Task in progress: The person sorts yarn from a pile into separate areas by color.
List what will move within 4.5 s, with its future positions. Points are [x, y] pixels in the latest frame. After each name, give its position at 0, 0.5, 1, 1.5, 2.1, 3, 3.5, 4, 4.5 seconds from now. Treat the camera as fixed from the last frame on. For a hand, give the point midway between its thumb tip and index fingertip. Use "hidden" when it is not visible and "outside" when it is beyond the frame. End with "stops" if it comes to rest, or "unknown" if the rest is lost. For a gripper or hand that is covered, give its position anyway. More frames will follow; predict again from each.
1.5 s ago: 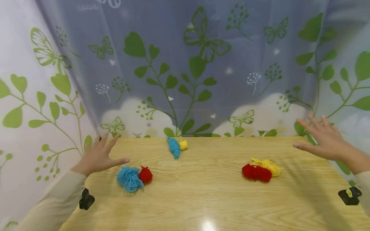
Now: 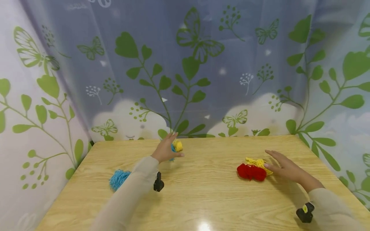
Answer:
loose yellow yarn bundle: [259, 164] [259, 164] [258, 163] [260, 163] [263, 159] [222, 145] [210, 153] stops
right hand: [261, 156] [259, 158] [259, 161] [260, 163] [263, 158] [223, 143] [211, 151] stops

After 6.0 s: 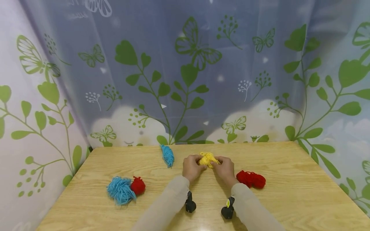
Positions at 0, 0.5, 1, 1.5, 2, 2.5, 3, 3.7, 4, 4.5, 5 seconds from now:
left hand: [204, 158] [204, 159] [203, 158] [204, 158] [204, 158] [204, 158] [204, 159] [203, 157] [197, 155] [174, 156] [149, 167]
right hand: [211, 158] [210, 158] [211, 154] [220, 151] [242, 159] [250, 174] stops

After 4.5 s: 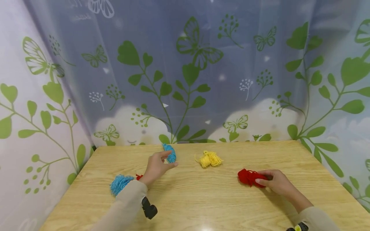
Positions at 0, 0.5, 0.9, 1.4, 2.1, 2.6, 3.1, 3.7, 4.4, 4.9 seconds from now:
round red yarn ball: [139, 177] [139, 177] [139, 177] [141, 184] [142, 184] [160, 172] [204, 172] [240, 181] [250, 187] [250, 187]
left hand: [176, 155] [151, 166] [146, 174] [146, 179] [146, 180] [163, 170] [205, 169] [239, 177] [248, 182] [248, 181]

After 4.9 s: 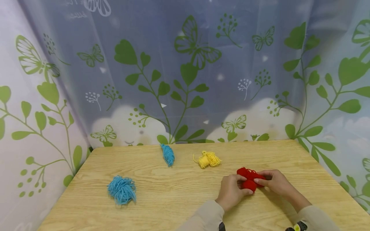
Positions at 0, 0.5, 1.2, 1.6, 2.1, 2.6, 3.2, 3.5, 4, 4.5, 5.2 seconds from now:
left hand: [247, 181] [247, 182] [234, 177] [208, 169] [179, 170] [145, 172] [129, 179] [129, 181] [127, 182] stops
right hand: [251, 175] [250, 175] [250, 175] [250, 175] [250, 175] [250, 175] [250, 175] [250, 175] [249, 174] [248, 162] [205, 144]

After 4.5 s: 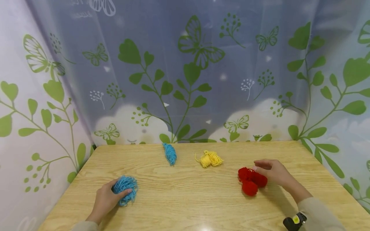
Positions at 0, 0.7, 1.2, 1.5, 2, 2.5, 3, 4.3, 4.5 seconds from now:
right hand: [250, 162] [207, 144] [185, 147] [179, 150] [174, 156] [173, 157] [176, 159] [173, 154] [173, 155]

